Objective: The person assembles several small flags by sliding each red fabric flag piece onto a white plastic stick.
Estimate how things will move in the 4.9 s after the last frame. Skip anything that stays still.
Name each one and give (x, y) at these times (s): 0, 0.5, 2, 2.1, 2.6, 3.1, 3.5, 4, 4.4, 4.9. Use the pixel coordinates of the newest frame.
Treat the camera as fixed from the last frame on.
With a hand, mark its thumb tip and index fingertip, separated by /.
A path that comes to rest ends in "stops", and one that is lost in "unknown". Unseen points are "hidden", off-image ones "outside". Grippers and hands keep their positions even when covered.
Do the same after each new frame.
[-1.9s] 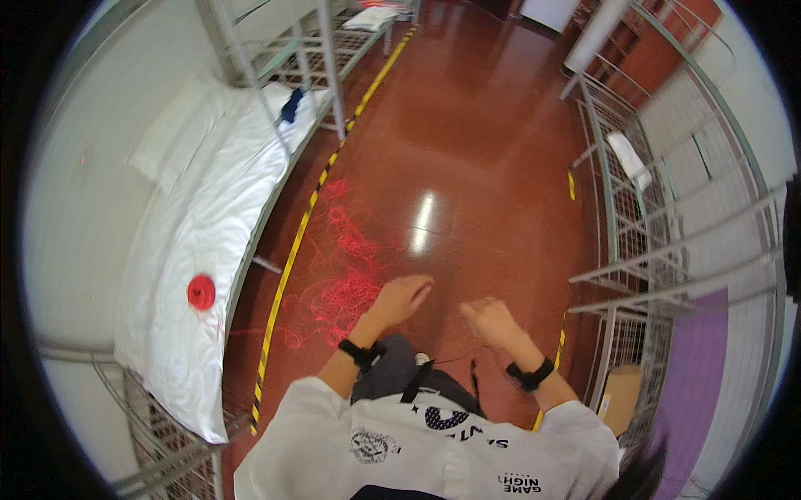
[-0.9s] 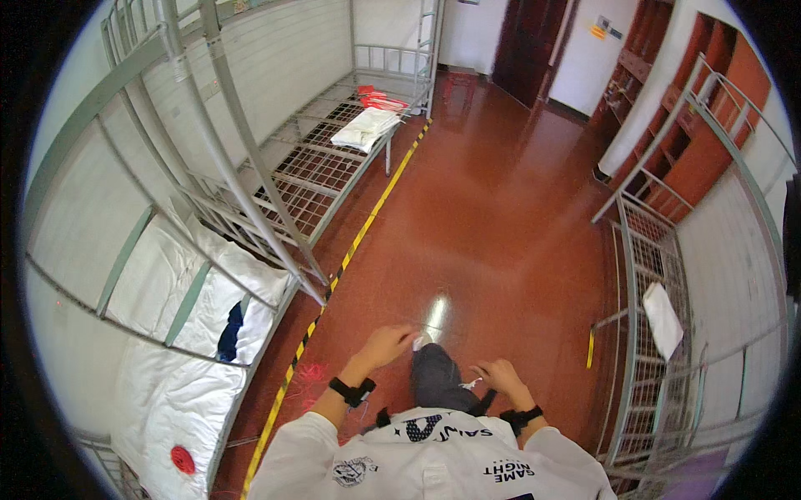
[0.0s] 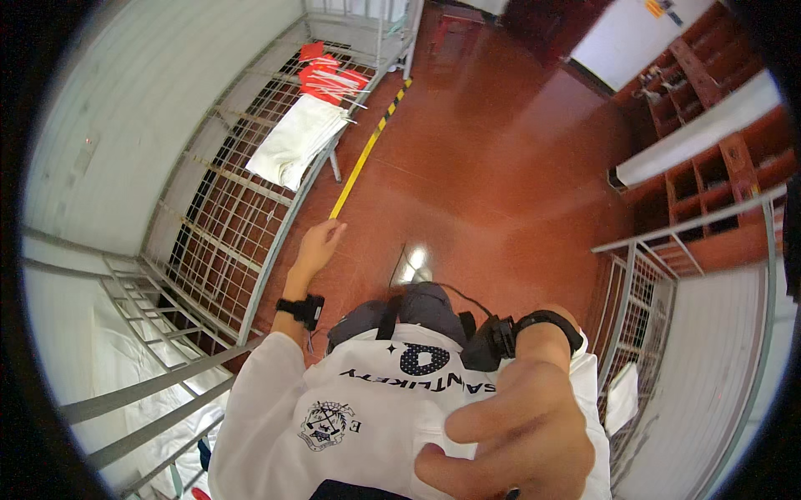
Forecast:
red fabric flag: hidden hidden hidden hidden (317, 99) (315, 102) (316, 100) (320, 87) (369, 111) (384, 114)
white plastic stick: hidden hidden hidden hidden hidden hidden (339, 85) (361, 57) (391, 85) (409, 89)
left hand: (341, 226)/(336, 229) (332, 155)/(331, 159) (322, 116)/(314, 120) (320, 115)/(312, 120) (325, 94)/(327, 100) (323, 100)/(323, 105) (328, 99)/(324, 104) (323, 86)/(313, 82) (358, 107)/(357, 106) (378, 113)/(379, 113)
right hand: outside (456, 98)/(453, 97) unknown

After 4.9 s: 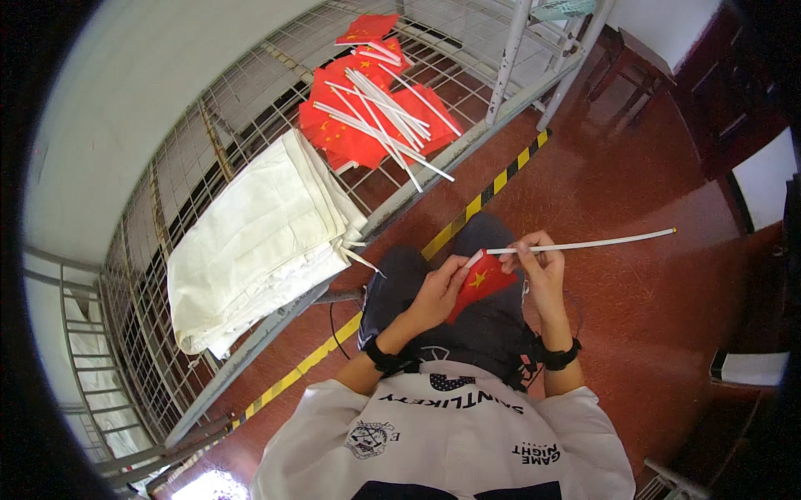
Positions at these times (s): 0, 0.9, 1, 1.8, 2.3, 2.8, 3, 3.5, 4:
red fabric flag: (479, 282) (460, 291) (460, 293) (469, 288) (457, 283) (481, 276) (467, 266) (282, 182) (241, 193)
white plastic stick: (581, 244) (566, 238) (566, 240) (561, 222) (551, 230) (461, 261) (439, 236) (243, 256) (231, 268)
left hand: (466, 270)/(471, 266) (454, 278)/(459, 272) (456, 278)/(461, 271) (467, 282)/(472, 275) (469, 260)/(467, 254) (480, 241)/(485, 226) (463, 227)/(460, 208) (240, 183)/(240, 184) (317, 185)/(309, 186)
right hand: (521, 242)/(516, 248) (497, 249)/(499, 256) (495, 253)/(497, 260) (479, 268)/(480, 267) (652, 161)/(638, 130) (483, 247)/(482, 209) (492, 248)/(491, 240) (401, 156)/(412, 151) (393, 151)/(404, 147)

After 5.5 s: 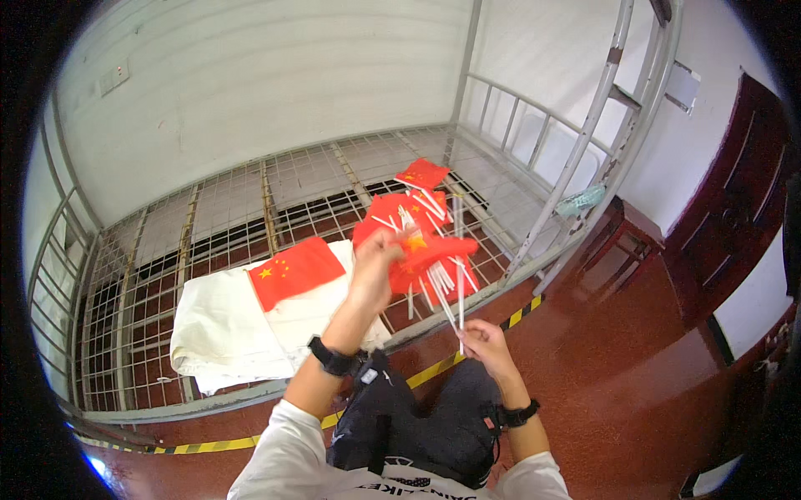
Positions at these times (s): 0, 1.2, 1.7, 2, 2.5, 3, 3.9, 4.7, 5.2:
red fabric flag: (419, 252) (444, 392) (452, 376) (454, 346) (467, 356) (476, 347) (461, 376) (457, 391) (459, 390)
white plastic stick: (459, 275) (497, 314) (521, 330) (492, 339) (508, 343) (511, 327) (529, 310) (533, 311) (538, 326)
left hand: (399, 242)/(385, 240) (444, 386)/(473, 348) (450, 363)/(467, 337) (469, 350)/(460, 347) (462, 343)/(467, 340) (460, 346)/(446, 338) (461, 364)/(465, 355) (466, 370)/(469, 363) (463, 369)/(466, 366)
right hand: (458, 329)/(455, 329) (458, 375)/(452, 367) (473, 383)/(473, 378) (460, 381)/(466, 377) (448, 386)/(452, 381) (448, 376)/(450, 376) (480, 343)/(482, 336) (476, 353)/(479, 348) (481, 353)/(483, 347)

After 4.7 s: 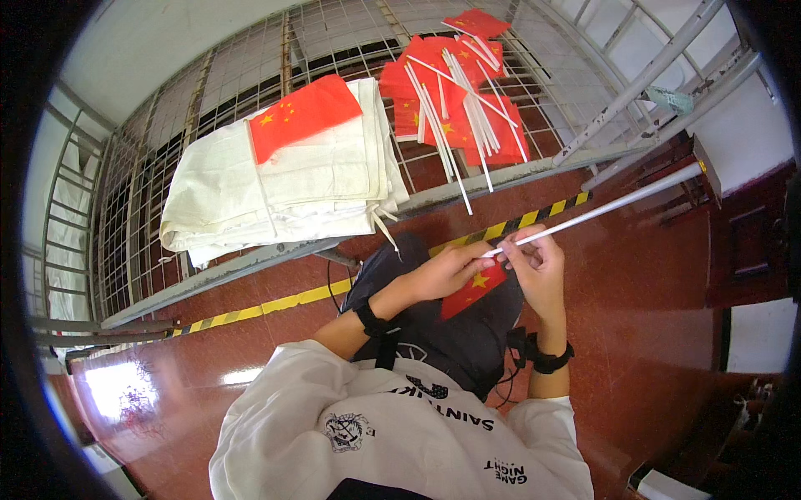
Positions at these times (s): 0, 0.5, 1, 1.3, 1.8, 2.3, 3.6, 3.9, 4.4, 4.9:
red fabric flag: (473, 287) (476, 286) (477, 289) (478, 290) (484, 284) (501, 292) (405, 140) (272, 92) (248, 143) (248, 143)
white plastic stick: (591, 214) (593, 237) (592, 237) (597, 228) (573, 253) (431, 281) (379, 202) (289, 170) (283, 177) (283, 177)
white plastic stick: hidden hidden hidden hidden hidden hidden hidden (448, 147) (465, 151) (459, 197)
left hand: (490, 263)/(496, 254) (487, 261)/(491, 257) (492, 263)/(497, 258) (493, 269)/(497, 263) (489, 266)/(486, 263) (510, 277)/(513, 272) (365, 145)/(353, 132) (259, 136)/(252, 128) (396, 183)/(395, 178) (462, 200)/(463, 208)
right hand: (508, 245)/(512, 240) (513, 248)/(518, 240) (515, 249)/(520, 243) (513, 252)/(519, 248) (690, 219)/(727, 215) (513, 272)/(508, 223) (484, 129)/(462, 133) (451, 168)/(460, 155) (461, 162)/(469, 162) (463, 230)/(457, 237)

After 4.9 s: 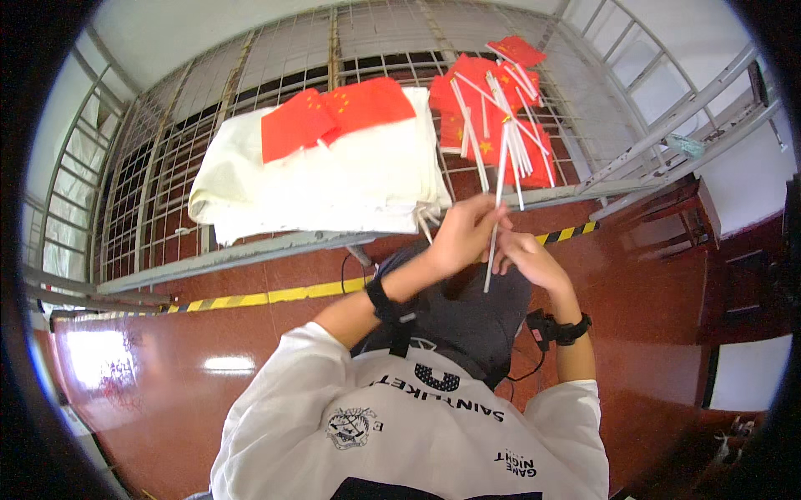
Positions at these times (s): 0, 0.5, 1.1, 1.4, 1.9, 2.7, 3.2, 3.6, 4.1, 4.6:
red fabric flag: hidden (479, 85) (476, 75) (468, 69) (519, 106) (536, 225) (514, 268) (505, 280) (501, 284) (499, 275)
white plastic stick: (498, 206) (483, 235) (493, 238) (498, 237) (479, 218) (507, 217) (577, 259) (601, 267) (595, 268) (602, 274)
left hand: (502, 210)/(500, 217) (485, 228)/(478, 216) (495, 226)/(492, 218) (495, 220)/(494, 204) (485, 184)/(481, 186) (512, 222)/(504, 222) (500, 258)/(515, 244) (504, 251)/(506, 256) stops
right hand: (498, 237)/(490, 243) (485, 167)/(487, 154) (496, 112)/(503, 115) (512, 58)/(512, 58) (565, 120)/(565, 122) (559, 249)/(568, 232) (641, 257)/(629, 258) (683, 281)/(672, 280) (683, 280)/(671, 280) (688, 288)/(675, 287)

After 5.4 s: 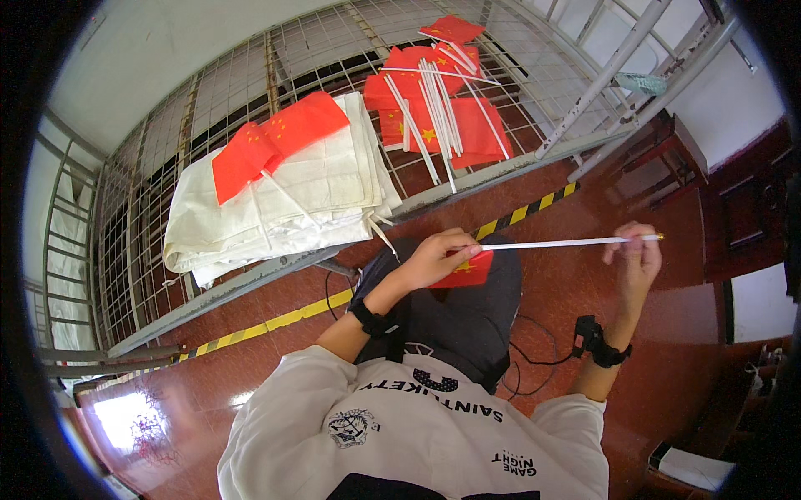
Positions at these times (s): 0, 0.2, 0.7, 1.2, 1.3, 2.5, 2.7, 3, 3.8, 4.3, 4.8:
red fabric flag: (464, 270) (479, 265) (479, 260) (326, 94) (291, 114) (265, 151) stops
white plastic stick: (563, 242) (499, 243) (413, 264) (306, 184) (279, 182) (266, 201) stops
white plastic stick: hidden hidden hidden hidden (449, 111) (486, 139) (462, 170) (425, 180) (424, 191) (425, 191) hidden
left hand: (476, 251)/(475, 252) (487, 247)/(484, 250) (488, 232)/(489, 234) (267, 120)/(249, 102) (248, 128)/(231, 111) (448, 170)/(451, 166) (454, 161)/(455, 156) (430, 167)/(435, 165) (426, 180)/(432, 178) (430, 182)/(435, 179) unknown
right hand: (635, 234)/(623, 235) (549, 234)/(541, 228) (517, 237)/(518, 173) (473, 161)/(471, 148) (460, 145)/(463, 138) (514, 159)/(511, 172) (497, 198)/(496, 208) (489, 158)/(491, 152) (424, 146)/(422, 132) (434, 137)/(440, 132) (417, 112)/(427, 122)

